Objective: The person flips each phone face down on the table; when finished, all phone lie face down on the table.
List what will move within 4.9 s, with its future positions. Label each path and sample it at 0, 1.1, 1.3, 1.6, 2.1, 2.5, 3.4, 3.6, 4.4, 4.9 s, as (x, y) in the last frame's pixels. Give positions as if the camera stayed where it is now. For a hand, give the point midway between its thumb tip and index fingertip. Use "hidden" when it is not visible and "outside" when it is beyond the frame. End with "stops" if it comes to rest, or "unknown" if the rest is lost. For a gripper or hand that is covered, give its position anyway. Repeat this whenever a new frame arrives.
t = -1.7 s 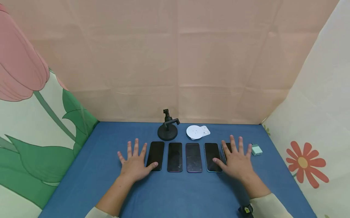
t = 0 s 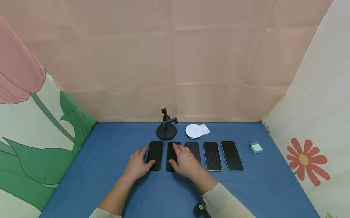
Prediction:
right hand: (169, 152) (156, 158) (156, 158) (156, 157) (154, 156) (151, 153) (155, 151) (157, 150) (159, 153) (154, 157)

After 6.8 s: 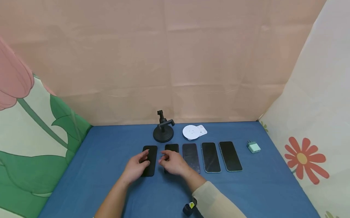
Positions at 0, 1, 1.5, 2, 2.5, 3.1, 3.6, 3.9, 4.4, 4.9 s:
left hand: (146, 155) (161, 157) (164, 156) (164, 157) (166, 156) (171, 156) (172, 155) (171, 155) (166, 155) (161, 156)
right hand: (158, 156) (174, 155) (175, 155) (175, 156) (176, 154) (175, 152) (174, 152) (173, 152) (169, 156) (170, 159)

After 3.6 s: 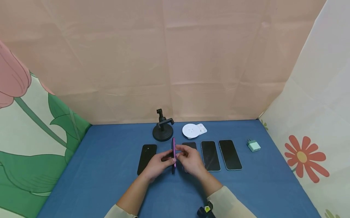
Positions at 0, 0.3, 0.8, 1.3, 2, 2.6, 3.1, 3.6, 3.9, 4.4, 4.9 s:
pink phone: (174, 155) (173, 155) (170, 156) (167, 156) stops
left hand: (172, 154) (171, 154) (166, 154) (160, 155) (157, 159) (159, 160) (159, 161) (160, 160) (161, 157) (171, 158) (176, 156)
right hand: (174, 151) (172, 151) (169, 155) (170, 158) (170, 159) (172, 159) (172, 159) (172, 159) (173, 157) (184, 153) (191, 153)

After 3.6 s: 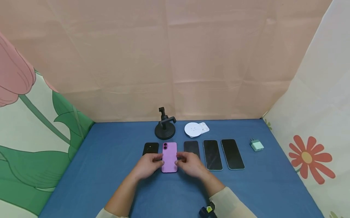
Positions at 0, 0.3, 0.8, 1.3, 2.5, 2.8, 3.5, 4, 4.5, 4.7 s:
left hand: (161, 159) (163, 156) (172, 157) (178, 154) (184, 154) (184, 154) (188, 155) stops
right hand: (173, 158) (175, 156) (185, 152) (193, 151) (195, 152) (195, 152) (197, 149) (194, 149) (191, 149) (190, 149)

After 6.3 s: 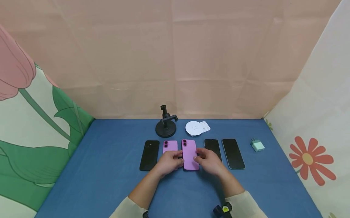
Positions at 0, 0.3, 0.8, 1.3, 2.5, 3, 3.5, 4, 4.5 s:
left hand: (182, 156) (181, 156) (182, 155) (182, 153) (197, 152) (202, 154) (205, 155) (207, 157) (209, 157)
right hand: (193, 153) (193, 154) (193, 154) (194, 154) (216, 154) (219, 155) (218, 155) (218, 154) (220, 151)

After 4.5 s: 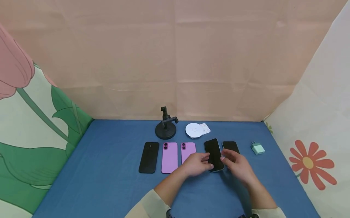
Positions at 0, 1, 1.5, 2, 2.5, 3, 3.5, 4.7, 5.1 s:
pale blue phone: (214, 155) (210, 154) (205, 154) (203, 155) (205, 156) (208, 156) stops
left hand: (209, 160) (208, 155) (202, 154) (198, 153) (197, 155) (201, 156) (201, 158) (208, 158) (214, 158)
right hand: (220, 153) (212, 152) (209, 154) (208, 156) (208, 159) (212, 159) (213, 159) (220, 157) (227, 156)

